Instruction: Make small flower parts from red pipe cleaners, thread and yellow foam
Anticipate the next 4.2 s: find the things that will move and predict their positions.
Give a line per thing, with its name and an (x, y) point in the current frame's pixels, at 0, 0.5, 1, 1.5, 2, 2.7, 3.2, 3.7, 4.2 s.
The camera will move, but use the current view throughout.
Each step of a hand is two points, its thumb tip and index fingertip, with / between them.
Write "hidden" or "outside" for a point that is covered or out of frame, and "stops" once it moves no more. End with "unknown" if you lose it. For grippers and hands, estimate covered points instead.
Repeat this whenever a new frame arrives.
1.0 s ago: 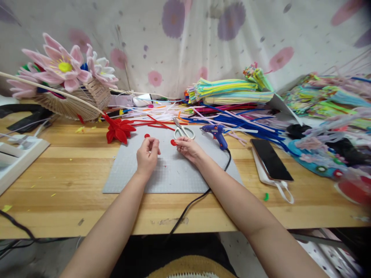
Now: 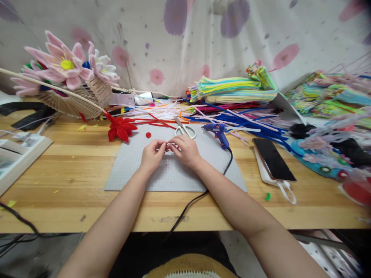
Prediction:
left hand: (166, 144)/(167, 145) (168, 145)/(168, 148) (168, 145)/(169, 147) (169, 147)/(169, 148) (169, 149)/(169, 151) (160, 142)/(156, 149) (167, 150)/(168, 140) stops
right hand: (170, 145)/(168, 145) (170, 146)/(170, 147) (172, 144)/(170, 144) (171, 145)/(170, 146) (171, 144)/(170, 145) (190, 136)/(191, 137) (177, 150)/(174, 142) (177, 141)/(177, 141) (176, 141)/(177, 142)

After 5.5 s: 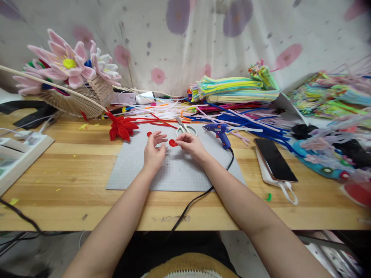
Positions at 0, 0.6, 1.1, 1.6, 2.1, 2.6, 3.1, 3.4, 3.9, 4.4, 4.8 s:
left hand: (167, 143)/(163, 134) (171, 143)/(161, 140) (171, 143)/(160, 140) (168, 140)/(159, 140) (169, 143)/(168, 140) (172, 147)/(165, 143) (174, 148)/(165, 143) (173, 149)/(163, 144) (167, 149)/(156, 144) (167, 145)/(158, 143) (169, 144)/(165, 140)
right hand: (175, 142)/(177, 141) (172, 144)/(174, 141) (173, 144)/(179, 140) (178, 140)/(178, 141) (176, 146)/(171, 148) (174, 142)/(174, 144) (174, 144)/(174, 146) (174, 145)/(173, 147) (169, 150)/(169, 153) (169, 146)/(174, 141) (173, 143)/(178, 140)

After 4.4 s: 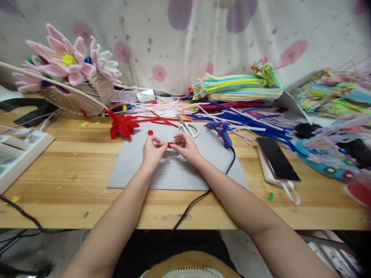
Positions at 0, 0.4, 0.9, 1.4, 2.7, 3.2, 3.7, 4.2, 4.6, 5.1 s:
left hand: (169, 144)/(159, 141) (171, 142)/(166, 138) (172, 144)/(165, 139) (169, 145)/(167, 140) (171, 143)/(167, 138) (171, 142)/(165, 139) (171, 142)/(163, 140) (171, 144)/(166, 141) (167, 137)/(164, 138) (167, 141)/(158, 138)
right hand: (171, 144)/(175, 139) (175, 141)/(179, 138) (175, 141)/(180, 139) (173, 142)/(179, 139) (172, 140)/(178, 142) (172, 147)/(169, 141) (173, 144)/(172, 142) (176, 141)/(178, 137) (178, 138)/(182, 136) (180, 138)/(186, 137)

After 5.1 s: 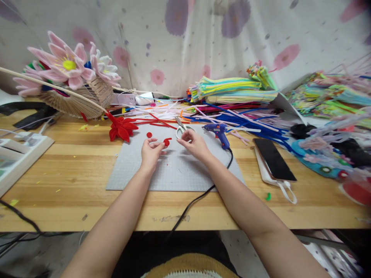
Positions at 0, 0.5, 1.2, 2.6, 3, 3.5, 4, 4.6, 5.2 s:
blue hot glue gun: (218, 131) (219, 131) (193, 142) (191, 144) (191, 144) (192, 143) (190, 145) (192, 145) (216, 131)
right hand: (178, 140)/(184, 139) (217, 139)/(223, 138) (188, 148)/(189, 150) (187, 151)/(184, 146) (186, 150)/(184, 146) (187, 150)/(185, 146) (187, 152)/(185, 148) (188, 153)/(188, 150) (209, 134)/(214, 134)

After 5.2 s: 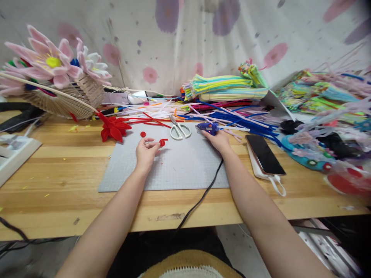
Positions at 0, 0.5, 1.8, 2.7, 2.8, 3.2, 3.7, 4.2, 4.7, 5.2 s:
small red pipe cleaner coil: (162, 143) (164, 143) (168, 149) (168, 148) (166, 146) (165, 146) (166, 146) (164, 145) (165, 145) (167, 146)
left hand: (161, 143)/(154, 141) (162, 143)/(155, 140) (167, 149)/(160, 145) (168, 147)/(162, 142) (170, 150)/(162, 142) (169, 148)/(160, 141) (167, 148)/(161, 141) (165, 146)/(158, 142) (166, 147)/(160, 143) (168, 147)/(163, 140)
right hand: (203, 132)/(208, 132) (204, 145)/(209, 148) (167, 147)/(168, 147) (166, 144)/(168, 147) (166, 143)/(169, 146) (166, 143)/(169, 146) (170, 141)/(170, 145) (173, 134)/(177, 143) (164, 143)/(169, 137) (166, 143)/(172, 137)

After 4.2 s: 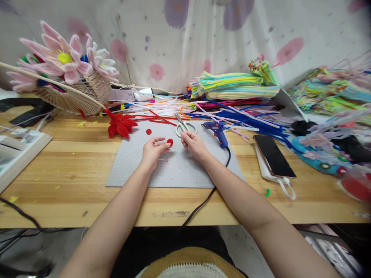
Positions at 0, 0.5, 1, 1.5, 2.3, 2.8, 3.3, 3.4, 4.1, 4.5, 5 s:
right hand: (180, 132)/(183, 141) (170, 141)/(175, 135) (172, 140)/(178, 135) (180, 130)/(180, 135) (171, 141)/(175, 134) (171, 142)/(179, 134) stops

